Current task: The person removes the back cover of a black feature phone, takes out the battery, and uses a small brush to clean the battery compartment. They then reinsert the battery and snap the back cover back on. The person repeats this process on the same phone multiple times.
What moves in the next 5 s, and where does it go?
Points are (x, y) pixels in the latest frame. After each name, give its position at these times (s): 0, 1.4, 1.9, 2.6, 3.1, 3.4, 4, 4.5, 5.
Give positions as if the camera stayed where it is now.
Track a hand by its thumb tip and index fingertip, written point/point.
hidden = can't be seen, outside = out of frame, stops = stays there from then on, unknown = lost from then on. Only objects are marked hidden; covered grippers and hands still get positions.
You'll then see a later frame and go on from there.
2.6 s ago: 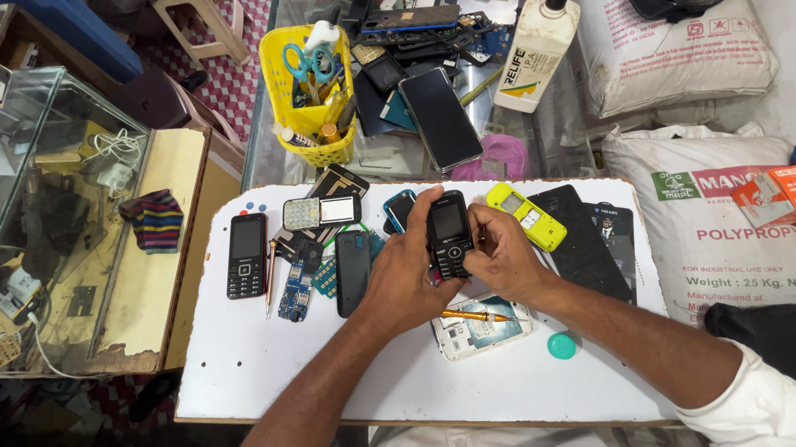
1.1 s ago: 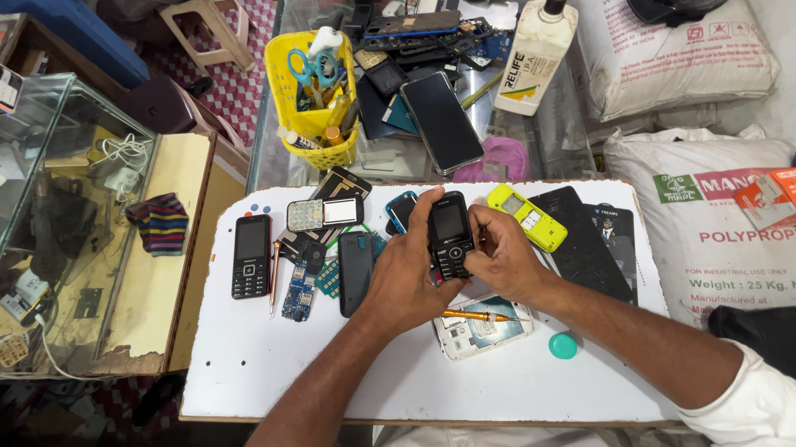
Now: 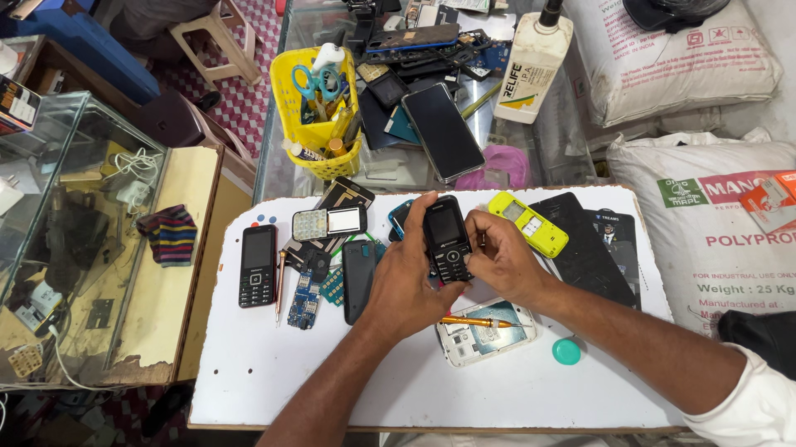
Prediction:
black feature phone: (448, 241) (450, 242) (450, 242) (450, 244) (450, 243) (449, 244) (438, 234) (432, 246) (438, 250)
left hand: (460, 287)/(427, 191) (461, 286)/(433, 194) (461, 286)/(431, 194) (463, 286)/(433, 192) (463, 288)/(433, 194) (463, 286)/(431, 193) (460, 290)/(394, 186) (426, 260)/(431, 199) (435, 252)/(444, 209)
right hand: (467, 259)/(471, 252) (464, 262)/(470, 255) (465, 262)/(472, 255) (466, 264)/(472, 255) (465, 265)/(471, 257) (465, 265)/(471, 256) (457, 257)/(451, 242) (428, 314)/(437, 254) (438, 308)/(449, 238)

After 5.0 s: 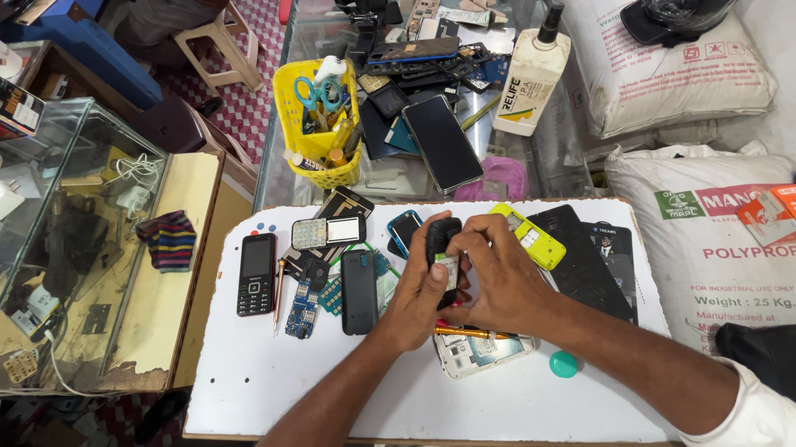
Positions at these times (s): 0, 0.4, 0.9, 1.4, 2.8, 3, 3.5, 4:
black feature phone: (443, 260) (417, 245) (408, 244) (420, 245) (419, 247) (425, 248) (433, 250) (410, 246)
green and white phone battery: (446, 269) (447, 274) (476, 277) hidden hidden hidden hidden hidden
left hand: (440, 261)/(449, 219) (386, 247)/(416, 212) (362, 231)/(421, 211) (393, 234)/(430, 217) (383, 230)/(433, 216) (393, 231)/(438, 216) (407, 240)/(445, 223) (371, 232)/(424, 215)
right hand: (442, 316)/(454, 247) (448, 291)/(454, 266) (455, 295)/(463, 276) (436, 292)/(444, 271) (444, 299)/(434, 274) (444, 297)/(443, 271) (443, 296)/(447, 270) (476, 278)/(480, 265)

